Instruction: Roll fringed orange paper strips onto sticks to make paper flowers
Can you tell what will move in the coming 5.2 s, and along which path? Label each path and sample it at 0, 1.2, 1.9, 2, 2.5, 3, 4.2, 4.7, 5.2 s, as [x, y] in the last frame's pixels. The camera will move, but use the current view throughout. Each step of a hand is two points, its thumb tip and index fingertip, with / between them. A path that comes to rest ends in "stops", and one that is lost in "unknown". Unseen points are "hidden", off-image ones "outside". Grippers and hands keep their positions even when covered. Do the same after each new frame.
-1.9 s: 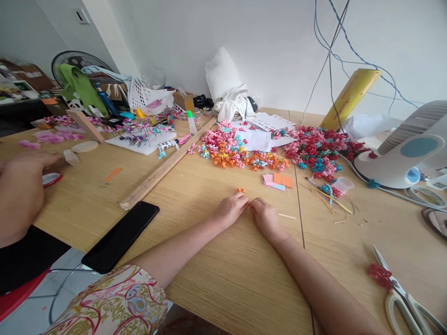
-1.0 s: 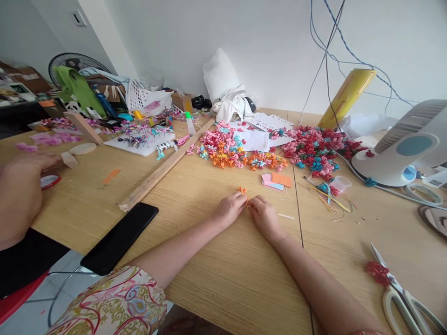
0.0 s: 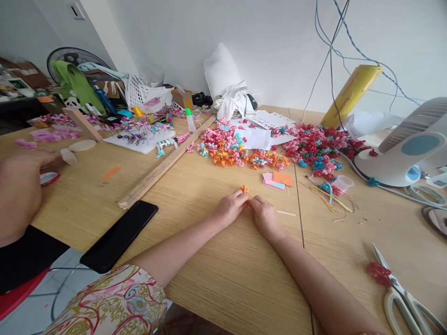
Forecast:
orange fringed paper strip: [244, 190] [239, 192] [250, 204] [249, 204] [250, 201] [251, 203] [248, 194] [243, 193] [241, 192]

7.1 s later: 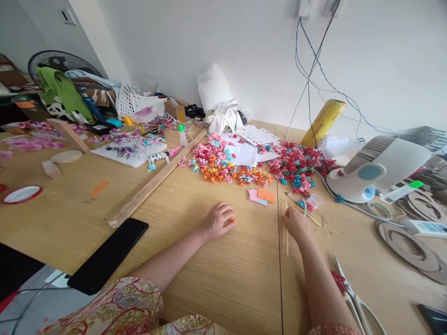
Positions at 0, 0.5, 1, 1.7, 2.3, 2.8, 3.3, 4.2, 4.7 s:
orange fringed paper strip: [233, 220] [229, 213] [233, 213] [238, 215] [242, 216] [240, 216] [241, 217] [241, 220] [242, 221]
thin wooden stick: [287, 230] [273, 221] [279, 216] stops
left hand: [236, 222]/[236, 218] [221, 210]/[232, 202] [228, 210]/[231, 210] [236, 213]/[237, 213] [240, 215]/[243, 214] [238, 214]/[239, 216] [238, 217]/[240, 219] stops
right hand: [287, 215]/[286, 216] [261, 213]/[261, 215] [244, 218]/[241, 212] [246, 216]/[242, 215] [246, 215]/[243, 213] [245, 216]/[245, 209] [246, 216]/[243, 217] [244, 220]/[243, 222] [244, 221]/[244, 221]

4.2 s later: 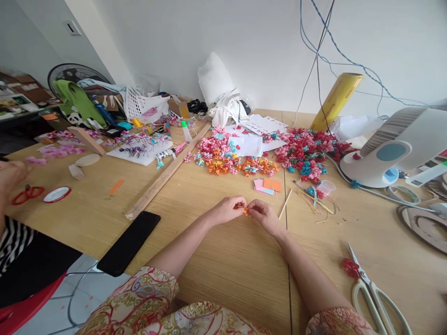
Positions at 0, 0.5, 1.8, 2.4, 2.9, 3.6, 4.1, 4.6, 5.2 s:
left hand: [244, 210]/[245, 211] [246, 209]/[247, 211] [236, 201]/[240, 199] [245, 204]/[248, 202] [244, 207]/[245, 208] [245, 208]/[245, 210] [246, 208]/[245, 211] [246, 207]/[244, 205] [248, 206]/[246, 206]
right hand: [249, 210]/[248, 212] [248, 210]/[250, 211] [253, 207]/[251, 203] [251, 207]/[249, 210] stops

